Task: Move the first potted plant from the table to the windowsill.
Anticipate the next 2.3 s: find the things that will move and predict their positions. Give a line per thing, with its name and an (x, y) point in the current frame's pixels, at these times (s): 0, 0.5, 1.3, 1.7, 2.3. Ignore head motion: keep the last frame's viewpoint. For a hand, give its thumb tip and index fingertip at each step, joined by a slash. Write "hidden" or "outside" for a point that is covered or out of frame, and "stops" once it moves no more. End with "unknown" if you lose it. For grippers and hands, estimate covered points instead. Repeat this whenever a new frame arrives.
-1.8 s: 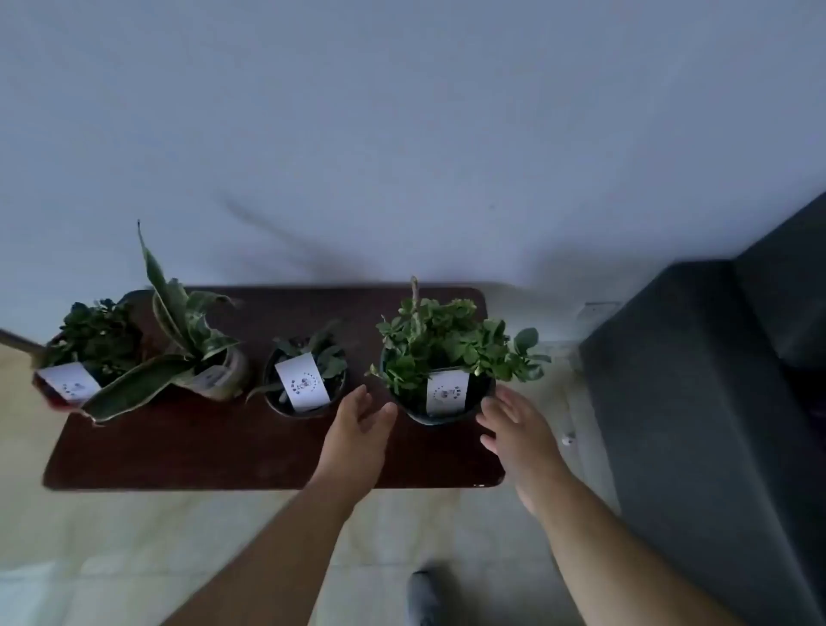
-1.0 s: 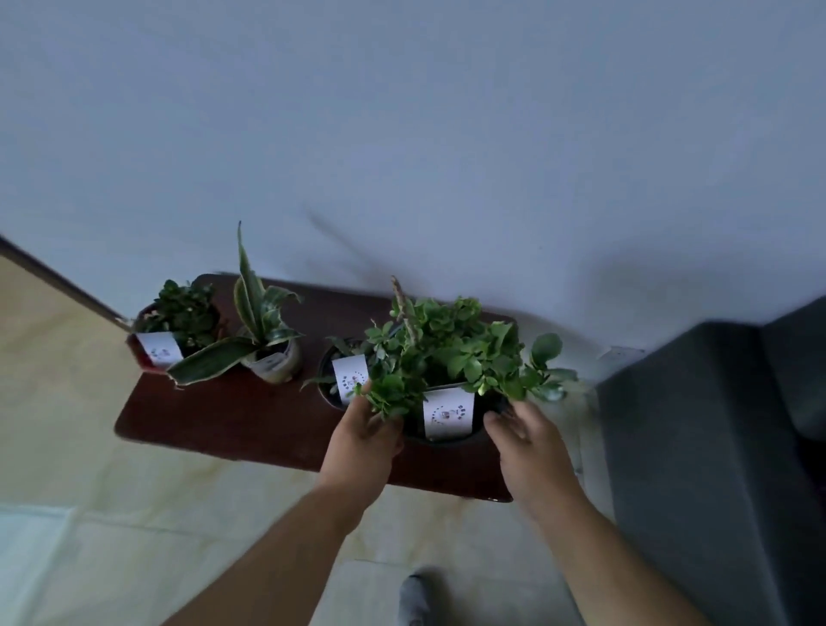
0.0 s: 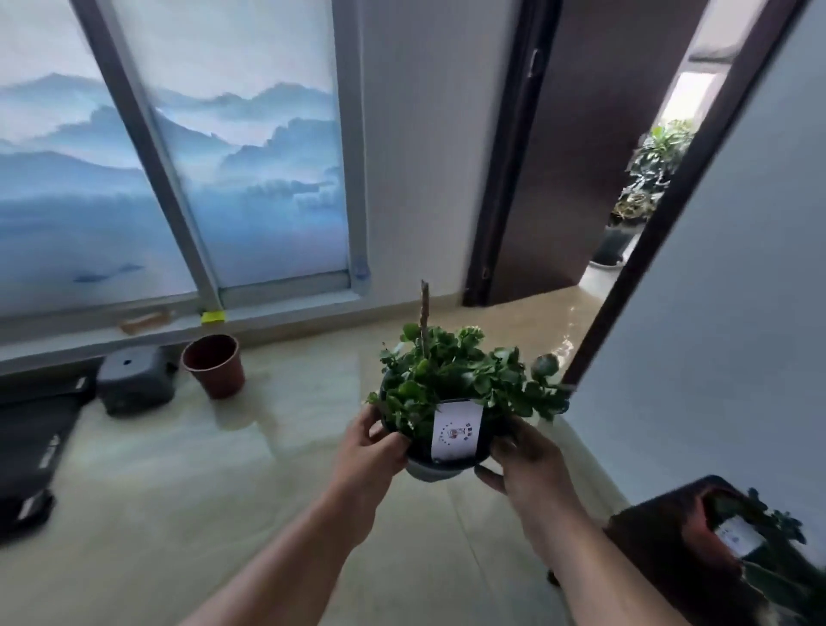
leafy plant in dark green pot: (443, 403) (348, 293) (251, 219) (246, 205) (232, 224)
left hand: (405, 449)/(412, 408) (325, 326)/(319, 300) (240, 242)/(235, 228) (235, 223)/(228, 212) (225, 236)/(216, 230)
right hand: (489, 440)/(480, 411) (376, 313)/(368, 299) (278, 230)/(270, 221) (272, 216)/(263, 209) (253, 231)/(245, 228)

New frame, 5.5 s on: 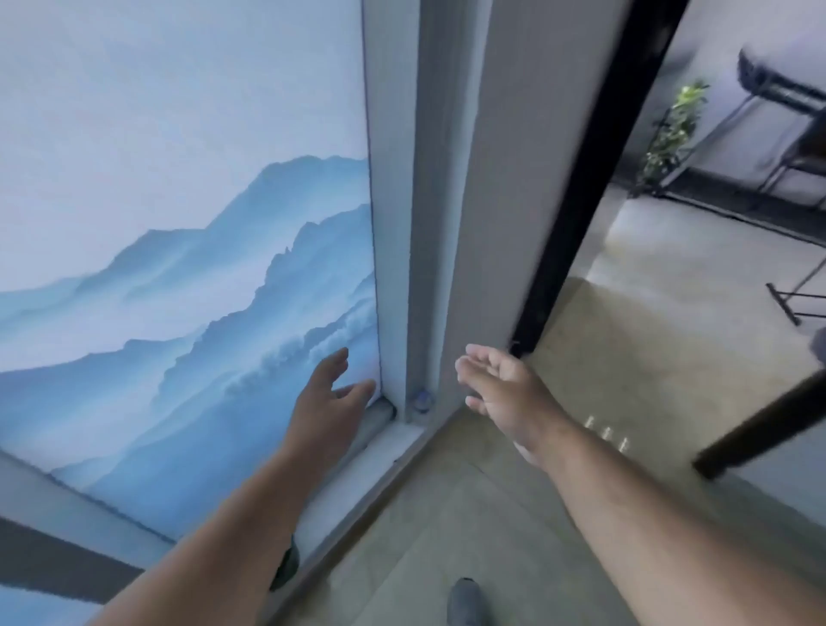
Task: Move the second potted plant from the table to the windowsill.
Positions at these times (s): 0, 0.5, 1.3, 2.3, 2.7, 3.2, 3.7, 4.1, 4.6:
left hand: (371, 378)/(348, 346) outside unknown
right hand: (461, 363)/(469, 348) outside unknown

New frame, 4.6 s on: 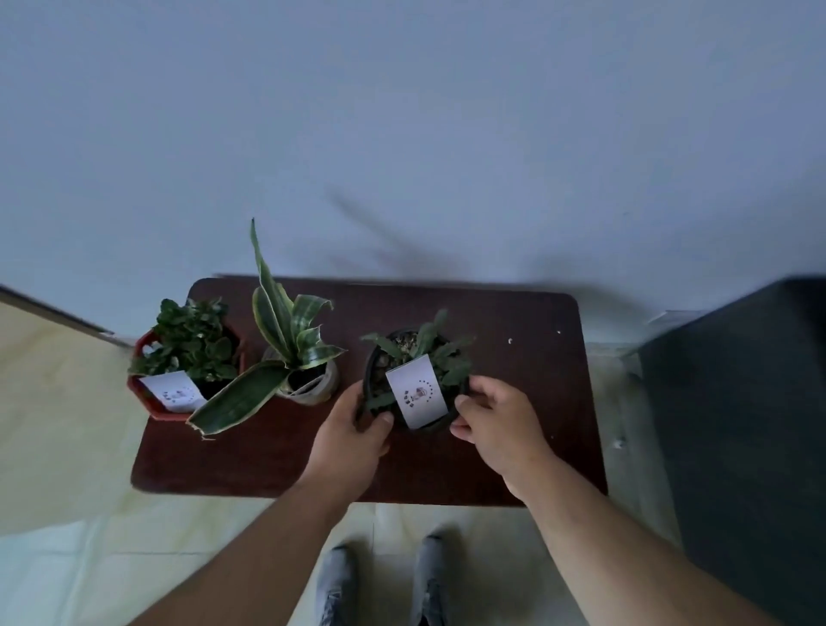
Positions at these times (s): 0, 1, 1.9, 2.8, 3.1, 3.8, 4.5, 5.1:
small cactus in black-rimmed orange pot: (416, 381) outside hidden hidden hidden outside outside outside

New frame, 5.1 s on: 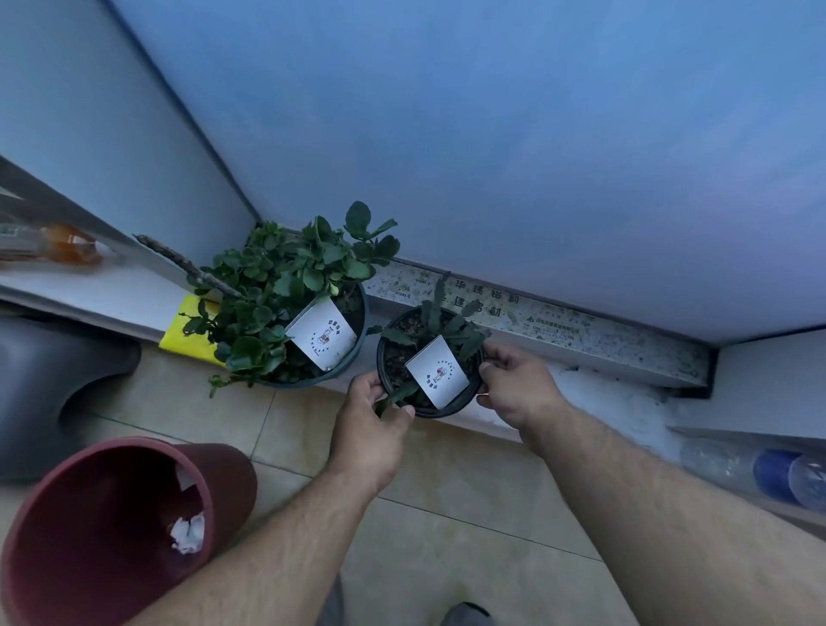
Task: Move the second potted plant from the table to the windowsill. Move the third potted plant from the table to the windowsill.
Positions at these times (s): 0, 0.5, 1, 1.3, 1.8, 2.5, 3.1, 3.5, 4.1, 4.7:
left hand: (408, 410)/(392, 377) (409, 414)/(372, 375) unknown
right hand: (487, 368)/(459, 355) (498, 368)/(499, 350) unknown

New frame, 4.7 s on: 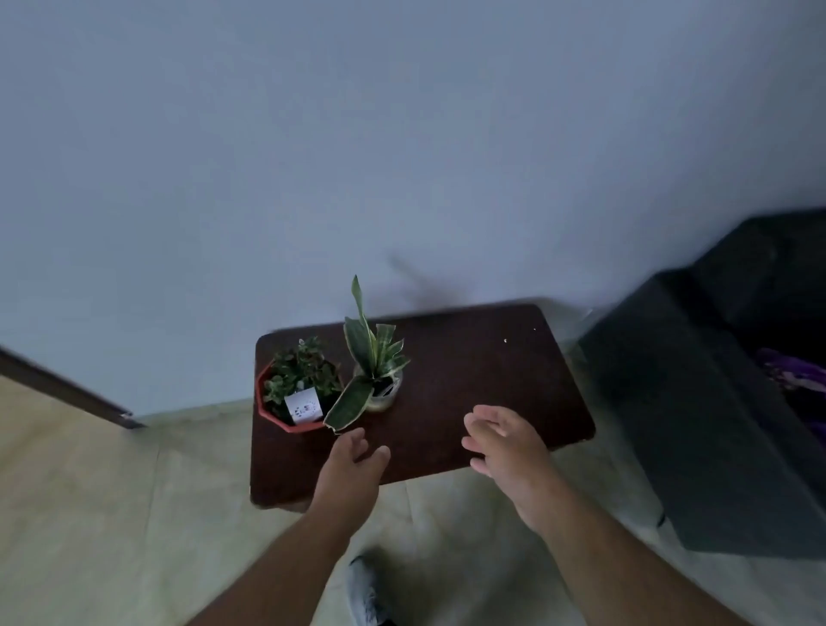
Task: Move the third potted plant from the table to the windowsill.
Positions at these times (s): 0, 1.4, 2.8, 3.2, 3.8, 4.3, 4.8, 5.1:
snake plant in white pot: (374, 372) (379, 371) outside hidden hidden hidden hidden hidden
left hand: (389, 447)/(365, 428) (377, 386)/(377, 395) outside unknown
right hand: (471, 415)/(474, 407) (403, 377)/(396, 377) outside unknown

